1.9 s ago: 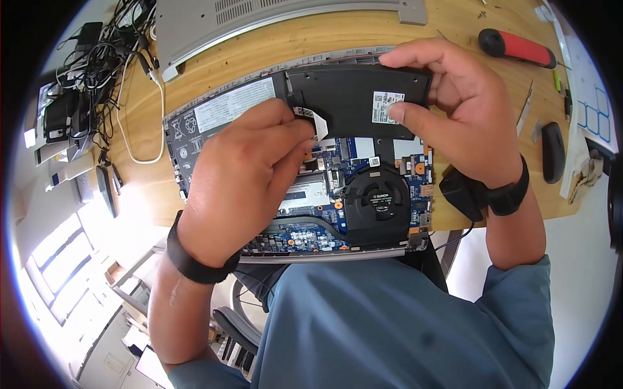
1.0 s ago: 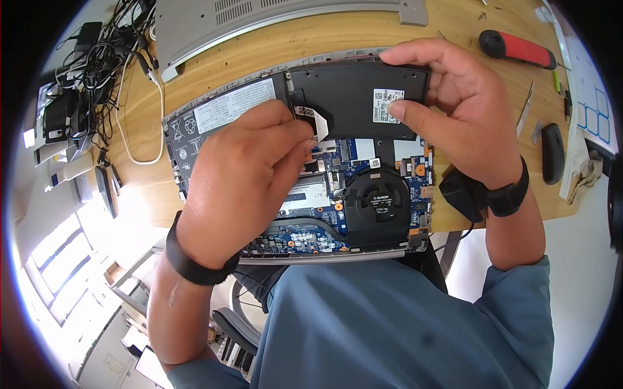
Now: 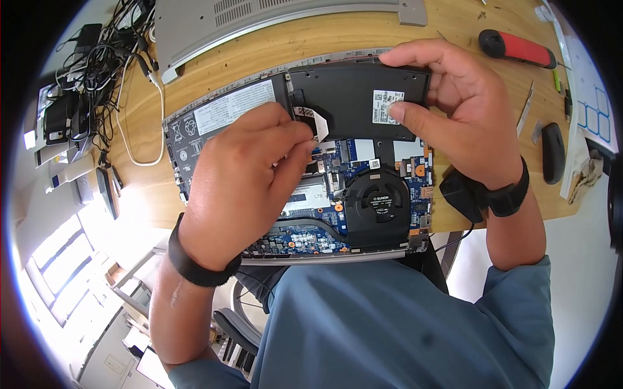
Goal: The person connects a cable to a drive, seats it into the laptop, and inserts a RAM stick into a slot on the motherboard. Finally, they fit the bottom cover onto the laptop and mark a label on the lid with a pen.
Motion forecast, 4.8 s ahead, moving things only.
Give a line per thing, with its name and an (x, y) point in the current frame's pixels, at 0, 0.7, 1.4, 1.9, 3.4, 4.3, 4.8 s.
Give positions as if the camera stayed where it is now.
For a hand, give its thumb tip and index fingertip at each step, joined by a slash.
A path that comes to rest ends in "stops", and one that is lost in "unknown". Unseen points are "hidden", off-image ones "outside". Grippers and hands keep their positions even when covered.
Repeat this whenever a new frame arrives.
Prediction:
black drive with white label: hidden (358, 101) (358, 102) hidden (353, 102) (343, 98) (351, 97)
left hand: (301, 147)/(301, 140) (300, 148)/(303, 141) (301, 148)/(305, 144) (306, 157)/(308, 147) (278, 148)/(274, 107) (311, 147)/(291, 66) (316, 143)/(294, 70)

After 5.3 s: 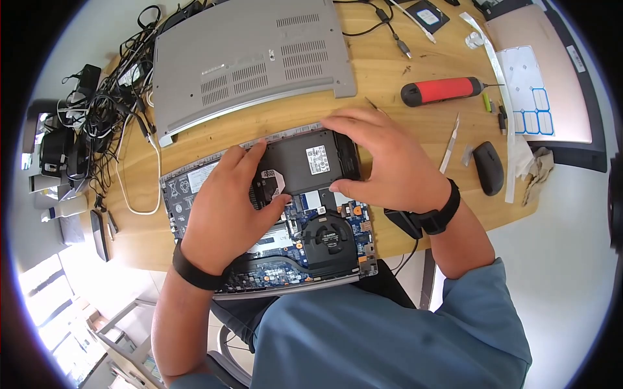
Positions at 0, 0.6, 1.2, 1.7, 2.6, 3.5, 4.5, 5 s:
left hand: (279, 199)/(263, 143) (284, 195)/(270, 144) (284, 197)/(273, 141) (277, 220)/(267, 164) outside outside (215, 368)/(218, 371) outside
right hand: (343, 183)/(331, 121) (341, 181)/(332, 135) (337, 178)/(326, 137) (341, 171)/(327, 134) (325, 178)/(315, 141) (332, 167)/(319, 135) (204, 385)/(188, 372) outside

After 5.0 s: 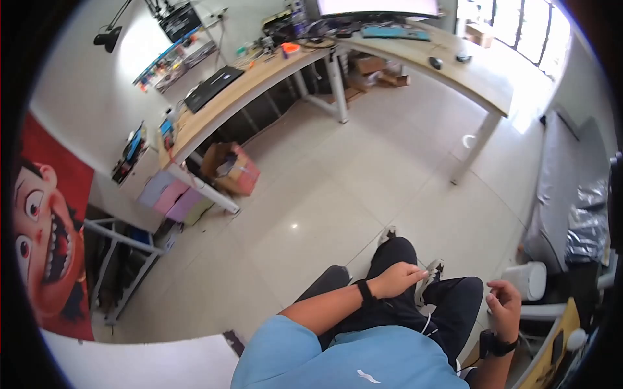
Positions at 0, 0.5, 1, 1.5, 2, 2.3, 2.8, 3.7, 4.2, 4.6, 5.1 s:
left hand: (425, 274)/(411, 283) (370, 254)/(356, 273) (287, 206)/(286, 225) (186, 155)/(188, 165) (156, 120)/(156, 131) (165, 125)/(158, 134) (167, 127)/(161, 139) (157, 137)/(161, 139) stops
right hand: (487, 298)/(489, 287) (421, 199)/(418, 204) (357, 136)/(360, 142) (248, 83)/(254, 84) (202, 87)/(204, 88) (186, 98)/(188, 100) (165, 119)/(166, 121) (162, 128)/(161, 127) stops

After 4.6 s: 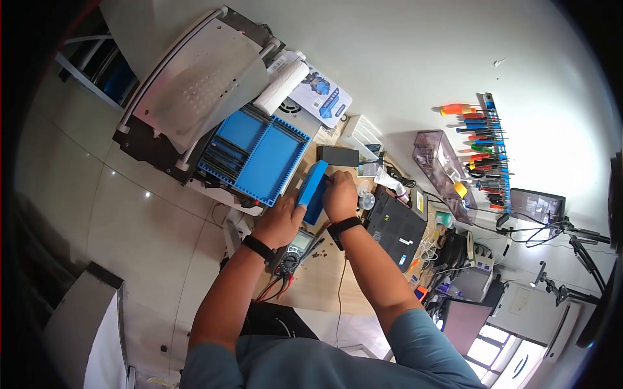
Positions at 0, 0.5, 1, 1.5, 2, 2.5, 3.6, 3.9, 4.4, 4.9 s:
green RAM stick: hidden hidden hidden (359, 254) (389, 364) outside outside outside outside outside
left hand: (301, 205)/(299, 200) (305, 207)/(299, 201) (301, 207)/(297, 197) (323, 229)/(313, 204) (343, 327)/(341, 322) outside outside outside outside outside
right hand: (332, 182)/(332, 181) (334, 180)/(334, 177) (336, 182)/(335, 177) (364, 256)/(365, 257) (391, 367)/(389, 367) outside outside outside outside outside

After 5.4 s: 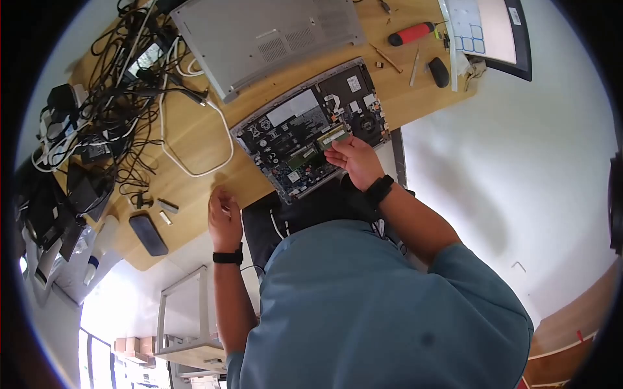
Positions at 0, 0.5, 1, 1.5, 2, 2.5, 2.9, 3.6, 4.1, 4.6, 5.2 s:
green RAM stick: (333, 138) (343, 134) (334, 152) (355, 166) (393, 178) (382, 191) (332, 155) (333, 149) (334, 145) (333, 142) (335, 138)
left hand: (232, 199)/(223, 186) (229, 197)/(222, 190) (234, 198)/(229, 197) (229, 195)/(225, 195) (234, 193)/(228, 195) (234, 200)/(229, 202) (233, 200)/(230, 203) (327, 185)/(316, 179) (332, 159)/(327, 156) (327, 157)/(325, 153) (328, 154)/(326, 143)
right hand: (336, 143)/(338, 147) (344, 141)/(347, 139) (348, 156)/(346, 158) (368, 169)/(369, 171) (406, 184)/(407, 187) (394, 196)/(395, 197) (345, 159)/(345, 161) (347, 153)/(348, 154) (346, 148)/(346, 149) (347, 146)/(347, 145) (350, 139)/(346, 134)

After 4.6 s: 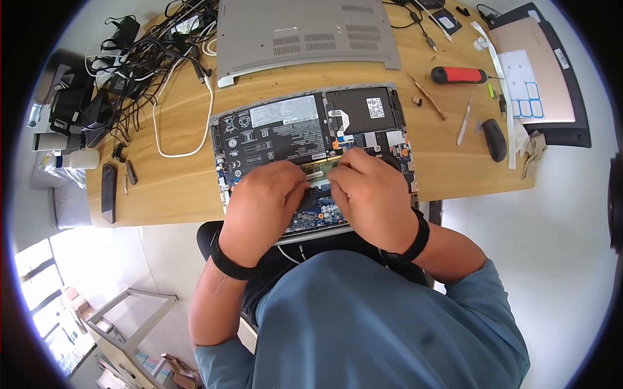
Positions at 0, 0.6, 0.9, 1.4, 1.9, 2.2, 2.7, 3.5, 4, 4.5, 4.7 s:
left hand: (303, 188)/(301, 179) (309, 187)/(310, 168) (307, 191)/(309, 172) (306, 198)/(309, 179) (302, 199)/(311, 177) (305, 194)/(310, 175) (310, 184)/(308, 164) (307, 178)/(306, 163) (303, 176)/(303, 162) (208, 200)/(203, 183) (211, 200)/(202, 179)
right hand: (341, 183)/(338, 179) (349, 176)/(342, 162) (350, 181)/(344, 172) (350, 188)/(346, 181) (351, 186)/(351, 181) (351, 182)/(349, 173) (348, 180)/(346, 161) (346, 174)/(344, 158) (345, 176)/(347, 161) (413, 162)/(414, 153) (422, 167)/(423, 158)

